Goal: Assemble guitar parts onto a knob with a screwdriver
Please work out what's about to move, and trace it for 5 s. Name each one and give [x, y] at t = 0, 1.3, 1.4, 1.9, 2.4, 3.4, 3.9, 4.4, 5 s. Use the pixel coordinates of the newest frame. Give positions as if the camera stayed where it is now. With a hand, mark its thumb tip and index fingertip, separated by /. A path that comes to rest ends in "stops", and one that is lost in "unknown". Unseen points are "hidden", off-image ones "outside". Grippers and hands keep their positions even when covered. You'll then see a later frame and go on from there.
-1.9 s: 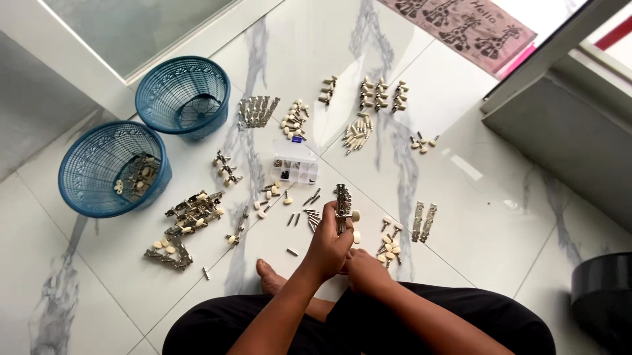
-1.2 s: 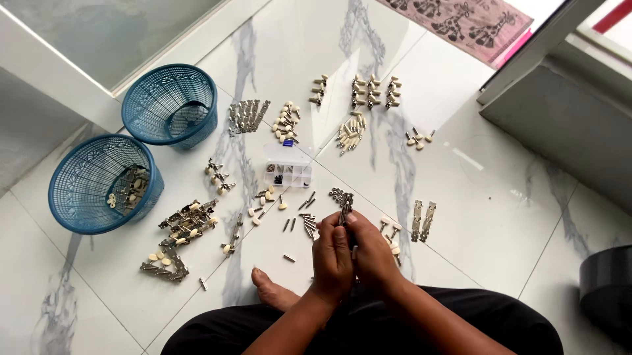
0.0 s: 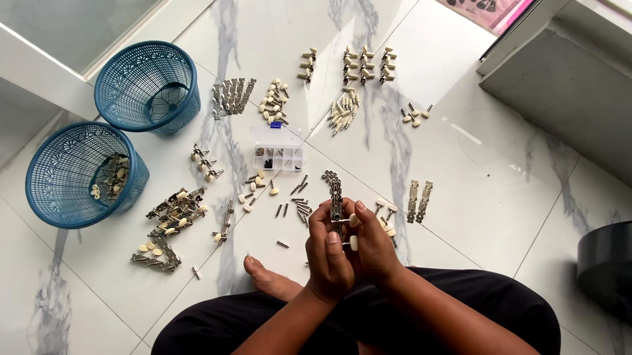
metal guitar tuner plate: [336, 212] [342, 209] [342, 204] [337, 195] [354, 190] [352, 191] [329, 207] [334, 198] [337, 195]
tuning peg with cream knob: [416, 121] [416, 121] [416, 121] [416, 121] [403, 133] [372, 161] [360, 188] [363, 175] [345, 182]
left hand: [332, 235]/[331, 203] [340, 214]/[334, 193] [339, 214]/[326, 185] [337, 200]/[337, 189] [355, 196]/[355, 186] [352, 201]/[361, 188] [329, 213]/[335, 199] [330, 201]/[341, 194] [331, 210]/[334, 180]
right hand: [356, 203]/[333, 210] [368, 194]/[364, 187] [395, 171]/[393, 167] [415, 130]/[422, 123] [410, 126]/[413, 128] [377, 162]/[374, 160] [363, 188]/[362, 181] [367, 177]/[367, 172] [354, 186]/[346, 183]

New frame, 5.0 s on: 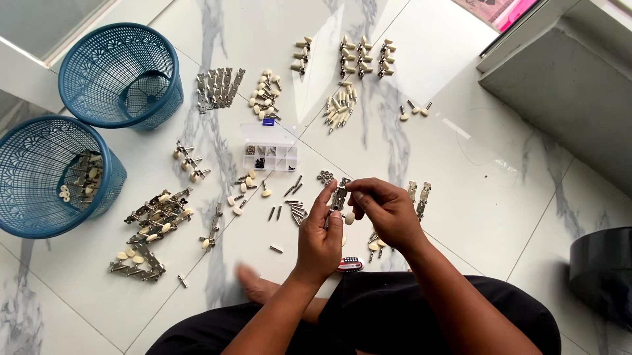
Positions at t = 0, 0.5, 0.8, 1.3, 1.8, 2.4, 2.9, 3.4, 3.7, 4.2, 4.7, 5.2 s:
metal guitar tuner plate: [339, 202] [334, 203] [331, 207] [340, 205] [334, 210] [257, 188] [294, 193] [294, 189] [299, 190] [302, 192] [309, 192] [310, 197]
tuning peg with cream knob: [348, 189] [343, 194] [346, 193] [350, 193] [343, 197] [259, 170] [295, 173] [295, 174] [301, 177] [303, 177] [314, 180] [315, 180]
left hand: [332, 218]/[335, 185] [332, 210]/[336, 185] [327, 210]/[330, 188] [333, 210]/[343, 198] [336, 205]/[344, 202] [255, 182]/[262, 178] [291, 185]/[300, 181] [289, 182]/[299, 180] [294, 182]/[304, 181] [298, 184]/[303, 180] [304, 186]/[301, 167] [310, 188]/[311, 169]
right hand: [357, 192]/[348, 188] [354, 198]/[343, 196] [350, 199]/[340, 196] [347, 199]/[345, 196] [340, 202]/[340, 199] [374, 178]/[374, 175] [340, 134]/[335, 132] [316, 147]/[315, 144] [311, 172]/[305, 164] [313, 172]/[312, 164] [309, 170]/[309, 160] [312, 172]/[314, 160]

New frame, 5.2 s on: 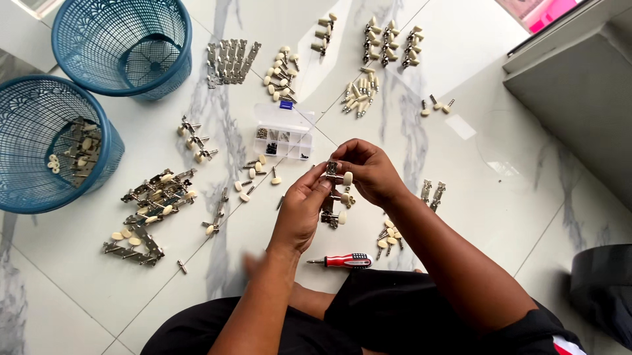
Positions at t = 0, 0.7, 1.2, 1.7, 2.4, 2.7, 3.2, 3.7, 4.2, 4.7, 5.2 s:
metal guitar tuner plate: [330, 193] [328, 212] [336, 214] [336, 213] [342, 213] [343, 211] [346, 207] [348, 205] [347, 213] stops
tuning peg with cream knob: [343, 177] [337, 196] [345, 199] [346, 199] [352, 200] hidden hidden hidden hidden [356, 200] [354, 197]
cream string post: [332, 161] hidden hidden hidden [339, 191] [341, 189] [340, 186] [344, 187] [348, 187] hidden hidden
small metal gear: hidden hidden hidden [363, 171] [354, 190] [349, 191] [348, 192] [350, 190] [352, 192] [346, 192] [343, 190]
left hand: [331, 184]/[332, 163] [327, 203]/[324, 193] [335, 206]/[335, 192] [335, 206]/[334, 190] [343, 206]/[340, 187] [346, 205]/[343, 186] [341, 204]/[336, 181] [341, 201]/[347, 186] [356, 207]/[352, 182] [349, 206]/[346, 184] [349, 204]/[345, 186]
right hand: [333, 166]/[335, 153] [359, 187]/[354, 187] [353, 189]/[352, 188] [367, 173]/[367, 171] [353, 194]/[354, 186] [349, 197]/[350, 190] [348, 197]/[351, 191] [348, 194]/[347, 180] [354, 199]/[350, 181] [360, 187]/[351, 178] [362, 188]/[353, 177]

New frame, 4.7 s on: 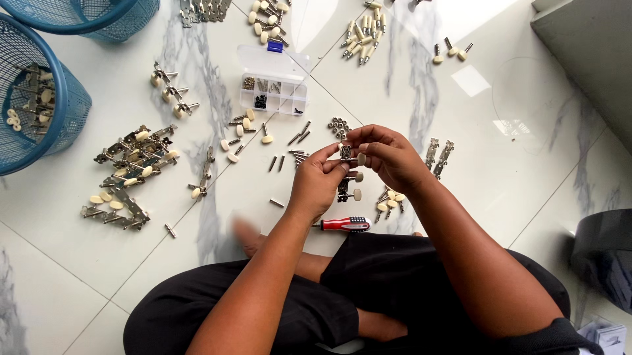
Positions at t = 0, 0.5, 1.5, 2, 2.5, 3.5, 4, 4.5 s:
metal guitar tuner plate: [344, 175] [342, 173] [318, 149] [307, 142] [304, 141] [307, 140] [310, 141] [333, 161]
red and white screwdriver: [341, 225] [341, 225] [332, 227] [353, 197] [327, 80] [289, 89] [295, 84] [352, 110]
tuning peg with cream knob: [357, 160] [354, 157] hidden hidden hidden hidden hidden [339, 141]
cream string post: hidden hidden [308, 142] [296, 137] [293, 137] [296, 138] [299, 138] hidden
small metal gear: [346, 152] [342, 149] hidden hidden hidden hidden hidden [329, 138]
left hand: [349, 167]/[346, 142] [348, 165]/[345, 145] [316, 155]/[305, 140] [301, 156]/[300, 141] [299, 154]/[286, 138] [301, 152]/[290, 141] [308, 149]/[298, 139] [330, 152]/[324, 142]
right hand: [361, 146]/[351, 135] [364, 146]/[354, 134] [341, 244]/[344, 219] [360, 211]/[371, 200] [345, 89]/[352, 65] [299, 101]/[307, 73] [308, 92]/[319, 65] [369, 119]/[385, 86]

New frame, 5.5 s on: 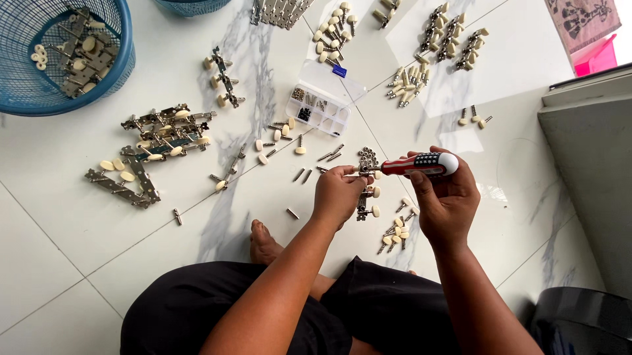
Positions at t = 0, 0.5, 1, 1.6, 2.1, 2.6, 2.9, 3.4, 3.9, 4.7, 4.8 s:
metal guitar tuner plate: [364, 192] [365, 193] [366, 193] [341, 176] [351, 183] [374, 231] [372, 233] [373, 232] stops
red and white screwdriver: [414, 166] [413, 168] [417, 166] [451, 178] [430, 192] [426, 197] [422, 199] [423, 196] [445, 197] [435, 201] [434, 202]
tuning peg with cream knob: hidden hidden hidden [351, 156] [362, 166] [388, 219] [387, 221] [387, 220] [391, 217] stops
small metal gear: [365, 170] [367, 169] [367, 170] [341, 153] [351, 161] [379, 211] [378, 213] [379, 211] stops
left hand: [372, 181]/[364, 171] [370, 181]/[363, 169] [372, 181]/[365, 170] [343, 166]/[334, 154] [354, 174]/[347, 162] [382, 226]/[373, 218] [382, 227]/[372, 218] [381, 225]/[372, 216] [382, 222]/[377, 214] stops
right hand: [415, 173]/[434, 149] [412, 175]/[432, 152] [421, 169]/[437, 151] [455, 180]/[470, 173] [429, 193]/[442, 183] [423, 200]/[436, 187] [418, 202]/[429, 190] [421, 198]/[432, 187] [452, 195]/[460, 185] [435, 201]/[446, 189] [435, 201]/[446, 189]

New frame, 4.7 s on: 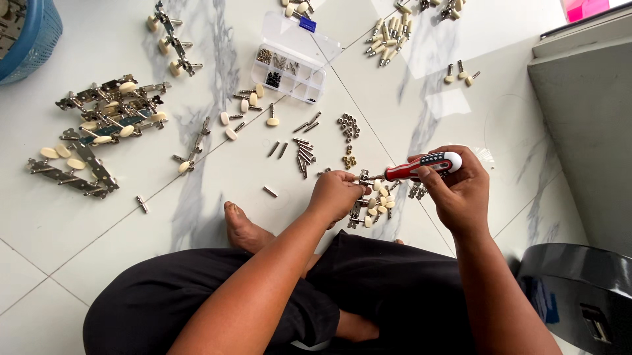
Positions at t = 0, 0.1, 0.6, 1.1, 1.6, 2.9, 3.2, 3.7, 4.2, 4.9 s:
metal guitar tuner plate: [358, 199] [359, 200] [359, 198] [359, 198] [357, 197] [350, 189] [353, 189] [355, 190] [352, 186] [349, 186]
red and white screwdriver: [418, 168] [417, 168] [417, 166] [417, 166] [413, 168] [395, 174] stops
left hand: [364, 190]/[358, 182] [365, 190]/[359, 183] [365, 189]/[359, 182] [365, 189]/[361, 182] [364, 189]/[358, 180] [359, 180]/[354, 166] [363, 184]/[356, 167] [362, 182]/[360, 173] [358, 180]/[360, 170] [353, 178]/[350, 163]
right hand: [417, 167]/[429, 154] [417, 167]/[429, 153] [417, 166]/[430, 152] [418, 165]/[430, 153] [411, 172]/[429, 156] [406, 185]/[415, 148] [397, 187]/[410, 169] [407, 192]/[412, 163] [406, 184]/[411, 151] [400, 183]/[412, 160]

